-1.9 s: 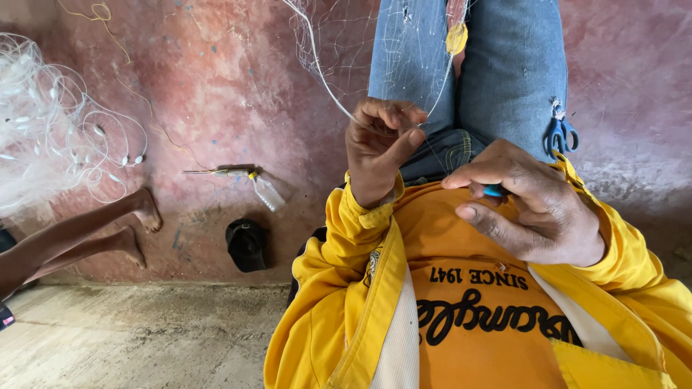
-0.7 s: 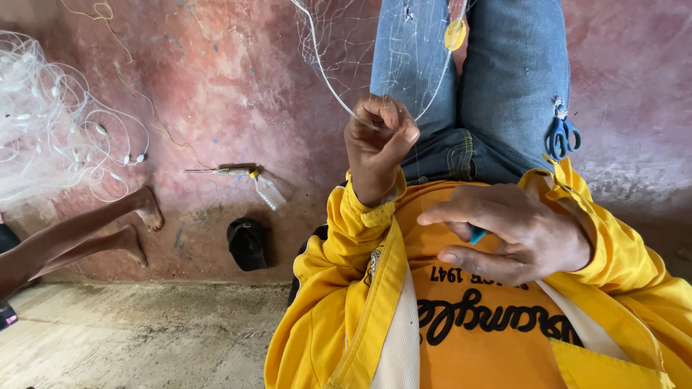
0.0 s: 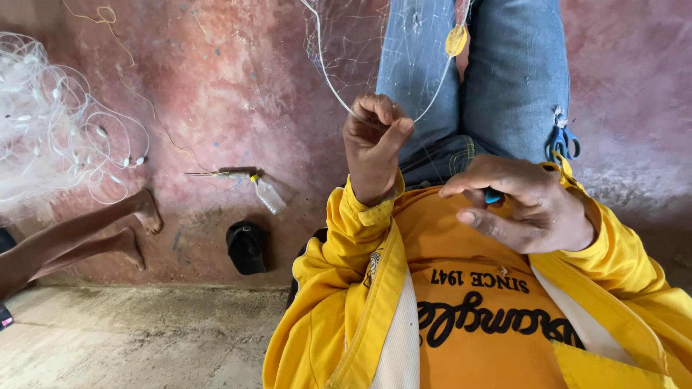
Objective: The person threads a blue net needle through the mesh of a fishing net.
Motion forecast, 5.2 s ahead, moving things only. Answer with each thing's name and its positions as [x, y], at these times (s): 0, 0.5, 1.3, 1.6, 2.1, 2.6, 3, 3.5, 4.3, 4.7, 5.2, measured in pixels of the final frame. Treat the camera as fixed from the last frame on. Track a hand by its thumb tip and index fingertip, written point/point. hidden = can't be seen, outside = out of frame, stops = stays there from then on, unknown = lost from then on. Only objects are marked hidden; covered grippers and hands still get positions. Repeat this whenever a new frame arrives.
blue net needle: [493, 197] [501, 146] [562, 58] [586, 43] [589, 36] [504, 34] [515, 26] [542, 46] [655, 50] [587, 78] [570, 107]
fishing net with white rope and yellow float: [383, 56] [375, 30] outside outside outside outside outside outside [403, 4] [405, 16] [399, 18]
left hand: [410, 119]/[385, 124] [381, 96]/[368, 95] [333, 36]/[334, 34] [334, 37]/[340, 42] [358, 65]/[369, 70] [409, 92]/[415, 101] [415, 87]/[420, 94] [429, 100]/[431, 104] [396, 89]/[398, 89] [378, 102]/[385, 115] [370, 106]/[382, 124]
right hand: [464, 216]/[446, 188] [473, 153]/[458, 140] [532, 67]/[523, 50] [559, 56]/[554, 29] [608, 35]/[543, 22] [509, 39]/[485, 23] [512, 34]/[517, 13] [545, 59]/[526, 36] [677, 49]/[673, 39] [591, 85]/[593, 75] [572, 111]/[567, 105]

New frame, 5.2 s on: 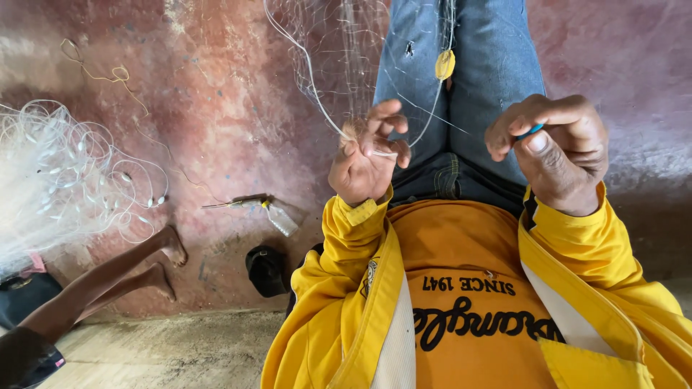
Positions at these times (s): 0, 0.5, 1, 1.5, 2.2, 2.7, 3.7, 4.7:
blue net needle: [530, 132] [528, 132] [534, 148] [439, 216] [426, 148] [461, 153] [440, 190] [469, 178]
fishing net with white rope and yellow float: [370, 67] [360, 73] [365, 68] [369, 53] [374, 56] [365, 59] [355, 68] [352, 69]
left hand: [355, 144]/[369, 159] [344, 147]/[346, 153] [371, 147]/[371, 153] [425, 139]/[381, 158] [408, 145]/[382, 157] [380, 125]/[366, 146] [366, 121]/[354, 144] [371, 127]/[356, 148]
right hand: [531, 136]/[527, 130] [527, 138]/[523, 132] [530, 152]/[522, 150] [442, 217]/[424, 221] [433, 149]/[429, 138] [476, 179]/[472, 184] [447, 197]/[429, 192] [474, 184]/[457, 177]

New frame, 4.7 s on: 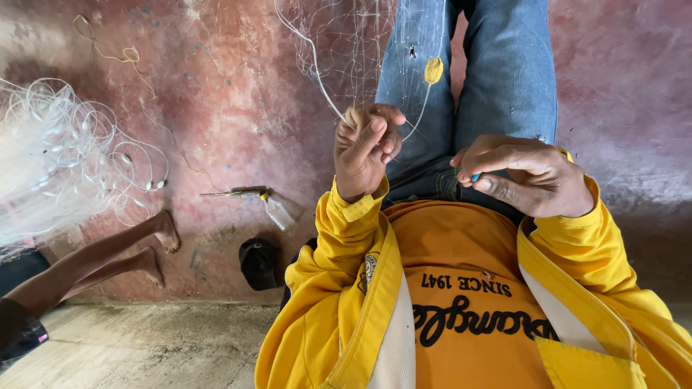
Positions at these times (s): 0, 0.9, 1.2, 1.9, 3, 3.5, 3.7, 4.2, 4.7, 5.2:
blue net needle: [476, 177] [480, 175] [483, 175] [492, 166] [500, 166] [503, 166] stops
left hand: [382, 121]/[365, 141] [409, 138]/[375, 150] [412, 142]/[376, 154] [382, 127]/[370, 143] [405, 130]/[407, 132] [411, 135]/[408, 137] [413, 136]/[411, 138] [393, 119]/[395, 121] [375, 125]/[377, 129] [381, 134]/[377, 131]
right hand: [479, 184]/[463, 176] [483, 184]/[468, 172] [486, 182]/[470, 171] [497, 173]/[481, 163] [505, 176]/[492, 163] [506, 175]/[492, 165] [507, 174]/[494, 164] [509, 170]/[500, 161] [513, 168]/[504, 159] [510, 174]/[497, 164]

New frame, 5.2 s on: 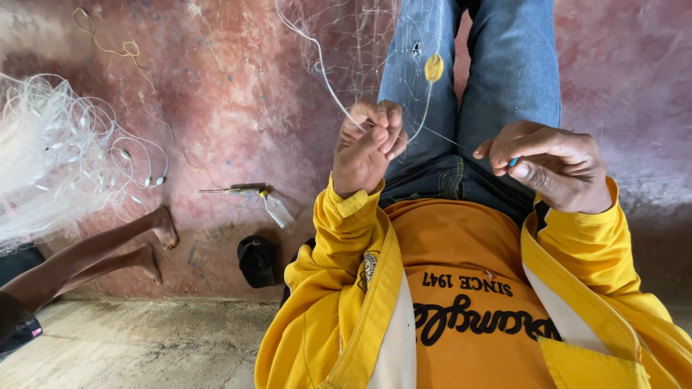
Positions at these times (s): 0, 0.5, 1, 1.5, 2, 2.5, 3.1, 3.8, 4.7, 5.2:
blue net needle: [512, 162] [517, 184] [442, 244] [401, 123] [405, 118] [407, 120] [387, 141] [454, 109] [424, 151] [496, 155]
fishing net with white rope and yellow float: [373, 61] [377, 59] [359, 53] [361, 55] [364, 55] [365, 55] [371, 54] [360, 58] [371, 53] [366, 50]
left hand: [386, 129]/[382, 126] [387, 127]/[396, 116] [396, 126]/[385, 130] [375, 122]/[384, 139] [380, 122]/[388, 140] [382, 123]/[390, 141] [388, 121]/[397, 133] [380, 124]/[391, 139] [391, 123]/[395, 134] [381, 115]/[387, 116]
right hand: [515, 170]/[502, 160] [520, 187]/[509, 181] [456, 242]/[436, 233] [420, 115]/[402, 112] [420, 114]/[408, 110] [420, 113]/[414, 113] [391, 141]/[385, 121] [432, 116]/[415, 108] [436, 175]/[429, 168] [496, 151]/[492, 145]

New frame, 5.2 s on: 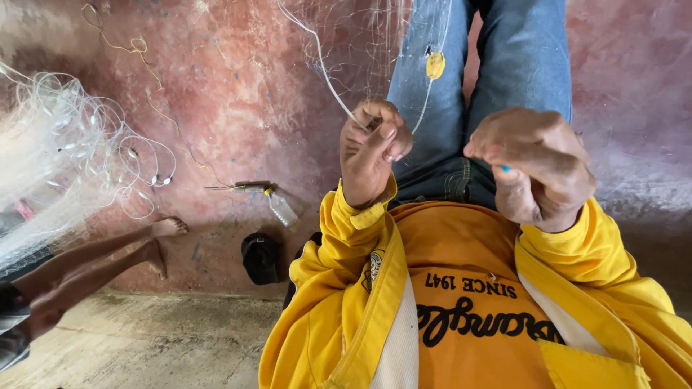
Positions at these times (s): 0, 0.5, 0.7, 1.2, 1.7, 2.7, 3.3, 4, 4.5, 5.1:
blue net needle: [505, 168] [439, 126] [442, 125] [434, 145] [421, 183] [429, 156] [415, 159] [415, 164] [409, 166] [385, 138]
fishing net with white rope and yellow float: [376, 58] [381, 57] [376, 59] [362, 65] [341, 69] [318, 75] [315, 79] [317, 84] [332, 87] [337, 85]
left hand: [390, 123]/[396, 124] [391, 126]/[407, 116] [392, 127]/[410, 120] [375, 120]/[391, 122] [361, 120]/[376, 118] [303, 130]/[316, 126] [308, 129]/[316, 126] [304, 153]/[312, 153] [328, 156]/[336, 146] [345, 153]/[359, 140]
right hand: [505, 164]/[502, 158] [440, 120]/[432, 111] [441, 116]/[433, 114] [426, 139]/[418, 135] [407, 178]/[393, 165] [426, 168]/[406, 145] [423, 162]/[404, 153] [423, 163]/[402, 158] [421, 164]/[397, 158] [409, 130]/[386, 133]

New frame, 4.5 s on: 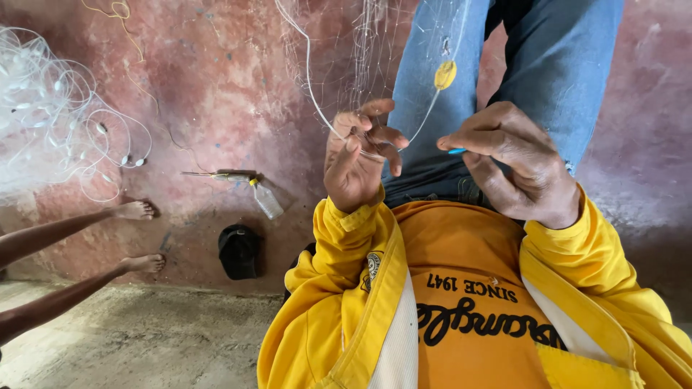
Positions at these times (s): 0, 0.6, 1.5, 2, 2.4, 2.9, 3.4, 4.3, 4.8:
blue net needle: [458, 151] [430, 122] [471, 106] [537, 88] [558, 113] [507, 179] [528, 208] [453, 191] [444, 123]
fishing net with white rope and yellow float: [373, 65] [382, 62] [426, 32] [397, 44] [402, 65] [390, 71] [380, 71] [380, 68] [400, 71]
left hand: [357, 139]/[368, 128] [381, 135]/[397, 123] [442, 118]/[443, 99] [401, 99]/[403, 96] [394, 112]/[396, 114] [396, 118]/[403, 123] [403, 126]/[391, 131] [427, 115]/[398, 141] [436, 123]/[411, 152]
right hand: [473, 150]/[447, 142] [456, 116]/[434, 117] [472, 129]/[469, 118] [556, 95]/[554, 89] [568, 119]/[571, 112] [494, 180]/[488, 177] [515, 208]/[504, 205] [453, 185]/[438, 174] [457, 121]/[449, 113]

